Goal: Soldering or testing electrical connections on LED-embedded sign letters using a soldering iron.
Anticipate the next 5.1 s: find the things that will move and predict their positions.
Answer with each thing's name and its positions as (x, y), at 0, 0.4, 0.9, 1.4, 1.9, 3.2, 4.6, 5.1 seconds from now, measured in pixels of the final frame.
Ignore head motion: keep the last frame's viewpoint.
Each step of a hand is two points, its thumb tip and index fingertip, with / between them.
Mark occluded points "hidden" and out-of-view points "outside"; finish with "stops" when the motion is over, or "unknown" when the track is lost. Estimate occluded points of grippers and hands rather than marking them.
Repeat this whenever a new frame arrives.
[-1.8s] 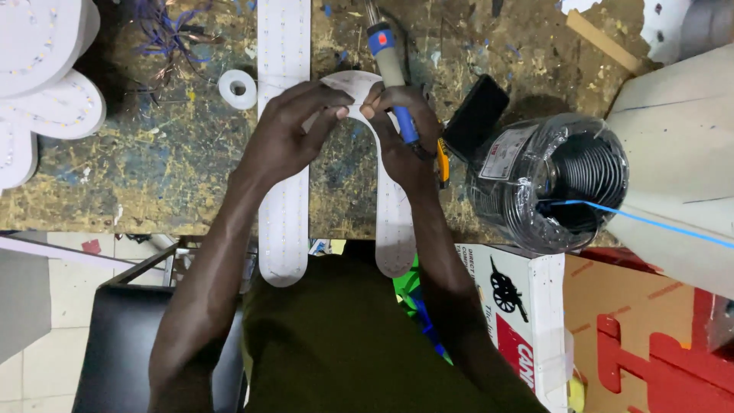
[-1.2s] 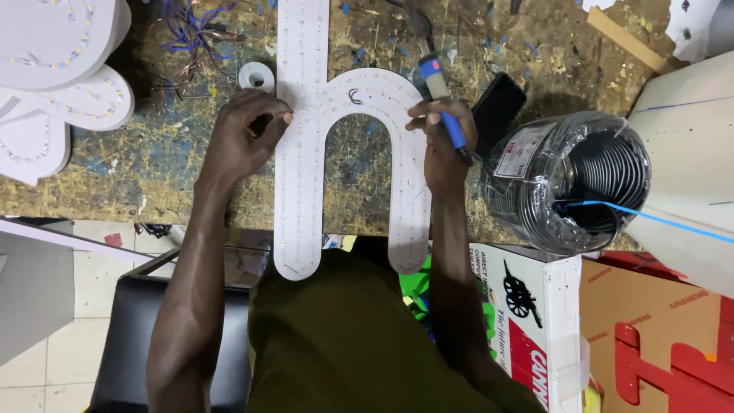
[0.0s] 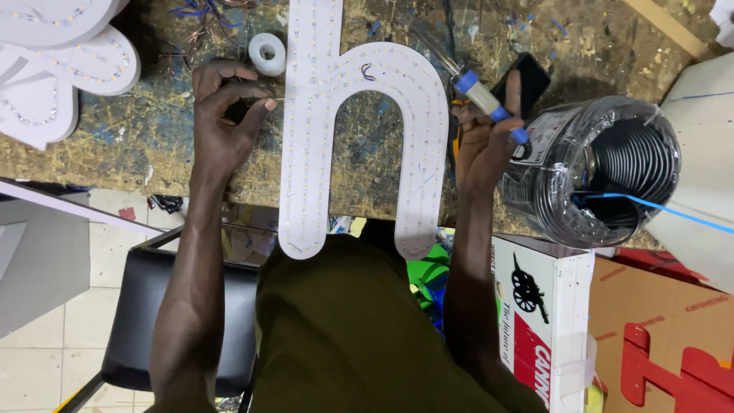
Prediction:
blue-handled soldering iron: (474, 89) (469, 102) (459, 109) (460, 110) (463, 114) (461, 106) (494, 115) (491, 111)
small white solder spool: (267, 53) (267, 53) (267, 53) (267, 53) (267, 53) (278, 49) (321, 12) (321, 12)
left hand: (273, 99)/(269, 101) (290, 95)/(285, 94) (287, 88)/(285, 87) (278, 84)/(278, 91) (274, 71)/(272, 79) (309, 56)/(306, 67) (405, 69)/(405, 68) (412, 66)/(413, 73)
right hand: (516, 122)/(515, 79) (511, 134)/(496, 93) (509, 135)/(480, 105) (493, 125)/(477, 111) (491, 130)/(480, 115) (479, 122)/(472, 108) (512, 113)/(505, 116) (507, 110)/(498, 115)

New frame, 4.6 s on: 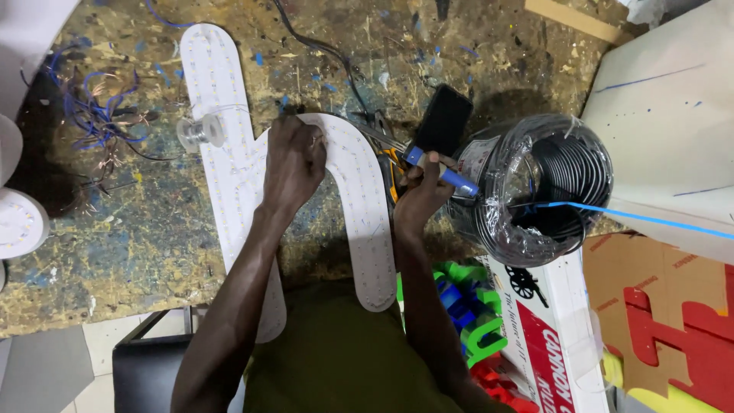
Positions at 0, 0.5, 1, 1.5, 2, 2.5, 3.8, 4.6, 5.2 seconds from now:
blue-handled soldering iron: (420, 159) (417, 156) (414, 154) (408, 155) (405, 148) stops
left hand: (319, 140)/(319, 139) (321, 142)/(326, 146) (327, 166)/(337, 157) (318, 139)/(319, 142) stops
right hand: (436, 156)/(432, 157) (431, 153)/(426, 157) (429, 156)/(426, 155) (422, 153)/(420, 155) (421, 143)/(418, 145) (417, 155)/(415, 153) stops

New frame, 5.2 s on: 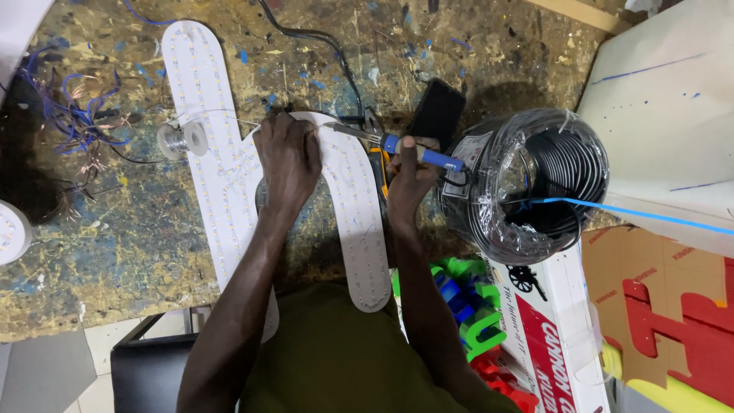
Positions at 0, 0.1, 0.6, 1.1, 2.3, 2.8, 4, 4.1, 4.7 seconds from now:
blue-handled soldering iron: (395, 146) (396, 146) (403, 146) (356, 152) (394, 137) (423, 152) (399, 154) stops
thin brown wire piece: hidden hidden hidden hidden hidden (190, 130) (214, 103) stops
left hand: (312, 133)/(311, 135) (311, 131)/(311, 133) (262, 142)/(263, 145) (146, 202)/(92, 195) (151, 177)/(149, 168) (260, 148)/(267, 144) (305, 132)/(319, 124) (305, 130)/(317, 123) (310, 123)/(326, 113)
right hand: (409, 147)/(407, 147) (410, 146)/(407, 145) (421, 142)/(418, 146) (373, 146)/(366, 153) (417, 137)/(407, 141) (444, 149)/(426, 161) (415, 155)/(412, 150) stops

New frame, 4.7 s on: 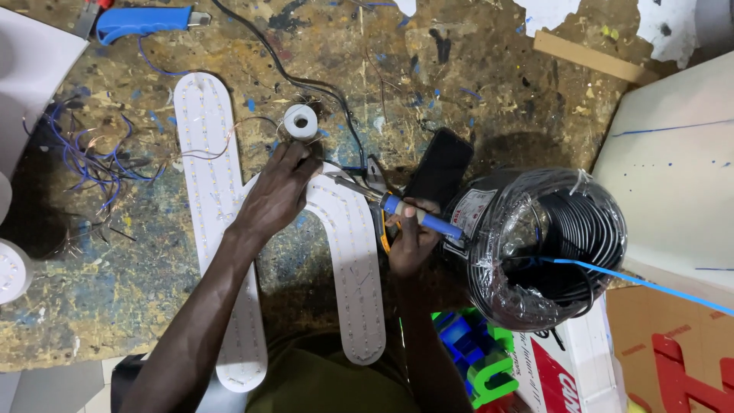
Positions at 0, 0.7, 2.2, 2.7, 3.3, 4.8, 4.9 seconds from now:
blue-handled soldering iron: (396, 205) (395, 206) (396, 206) (397, 205) (398, 203) (392, 179) (386, 182)
left hand: (304, 174)/(321, 164) (312, 171)/(329, 151) (316, 171)/(321, 155) (318, 173)/(319, 166) (321, 174)/(322, 167) (316, 172)/(323, 144) (314, 173)/(323, 146)
right hand: (410, 209)/(410, 201) (410, 209)/(410, 201) (411, 208)/(410, 201) (413, 209)/(411, 202) (414, 208)/(413, 201) (401, 197)/(403, 174) (395, 201)/(397, 179)

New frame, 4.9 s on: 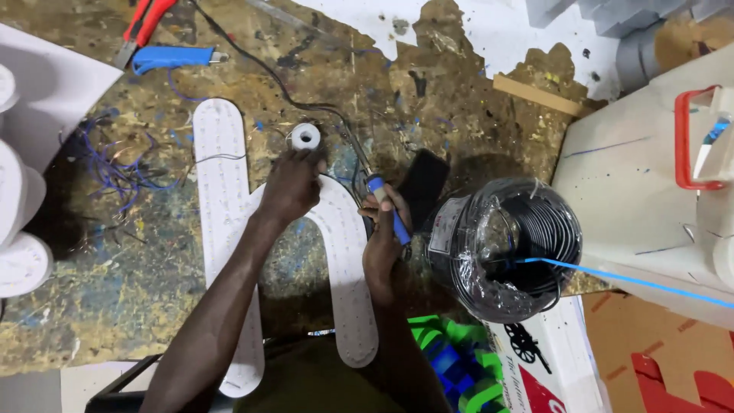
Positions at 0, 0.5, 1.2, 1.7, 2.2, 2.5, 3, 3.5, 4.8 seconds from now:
blue-handled soldering iron: (378, 188) (364, 205) (316, 220) (323, 217) (331, 221) (341, 217) (394, 218) (383, 216) (383, 215)
tangle of blue and copper wire offcuts: (117, 169) (117, 169) (90, 163) (81, 147) stops
short blue wire piece: hidden hidden hidden (150, 178) (208, 227) (220, 221) hidden hidden (274, 161)
left hand: (315, 183)/(323, 161) (276, 211)/(275, 192) (147, 193)/(130, 181) (141, 194)/(156, 188) (211, 236)/(206, 218) (216, 229)/(215, 222) (303, 181)/(319, 174) (306, 184)/(321, 176) (307, 181)/(319, 181)
right hand: (387, 203)/(387, 186) (379, 220)/(375, 202) (335, 230)/(329, 214) (341, 229)/(334, 213) (349, 231)/(341, 217) (358, 229)/(352, 215) (410, 226)/(409, 220) (403, 221)/(395, 212) (402, 221)/(393, 211)

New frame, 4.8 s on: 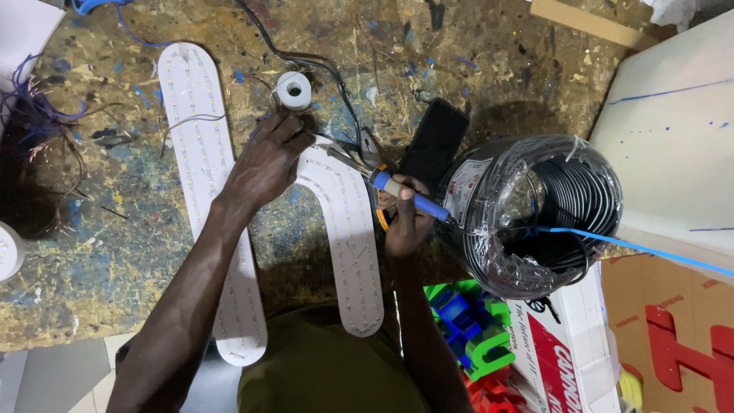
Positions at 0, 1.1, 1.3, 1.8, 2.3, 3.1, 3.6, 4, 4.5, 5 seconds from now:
white LED letter h: (218, 178) (218, 178) (218, 178) (218, 178) (218, 178) (218, 178) (218, 178) (218, 178) (232, 189) (180, 191)
blue-handled soldering iron: (387, 184) (387, 184) (387, 184) (391, 183) (389, 184) (393, 179) (397, 179) (398, 177) (406, 176) (411, 183)
thin brown wire piece: (197, 117) (197, 117) (197, 117) (197, 117) (197, 117) (197, 117) (197, 117) (197, 117) (197, 117) (140, 103)
short blue wire piece: (257, 124) (251, 124) (250, 125) (251, 124) (251, 126) (253, 128) (257, 125) (296, 131) (295, 146) (234, 128)
left hand: (298, 146)/(312, 146) (301, 145)/(313, 148) (302, 146)/(312, 148) (303, 146)/(314, 148) (303, 148)/(315, 148) (309, 150)/(317, 151) (308, 153)/(311, 151) (293, 156)/(307, 145) (260, 230)/(203, 191) (189, 233)/(141, 214)
right hand: (408, 191)/(398, 178) (409, 192)/(400, 178) (410, 192)/(401, 179) (416, 192)/(407, 180) (413, 192)/(403, 179) (418, 192)/(408, 179) (424, 192)/(411, 178) (425, 190)/(413, 177) (431, 185)/(421, 172) (438, 208)/(426, 179)

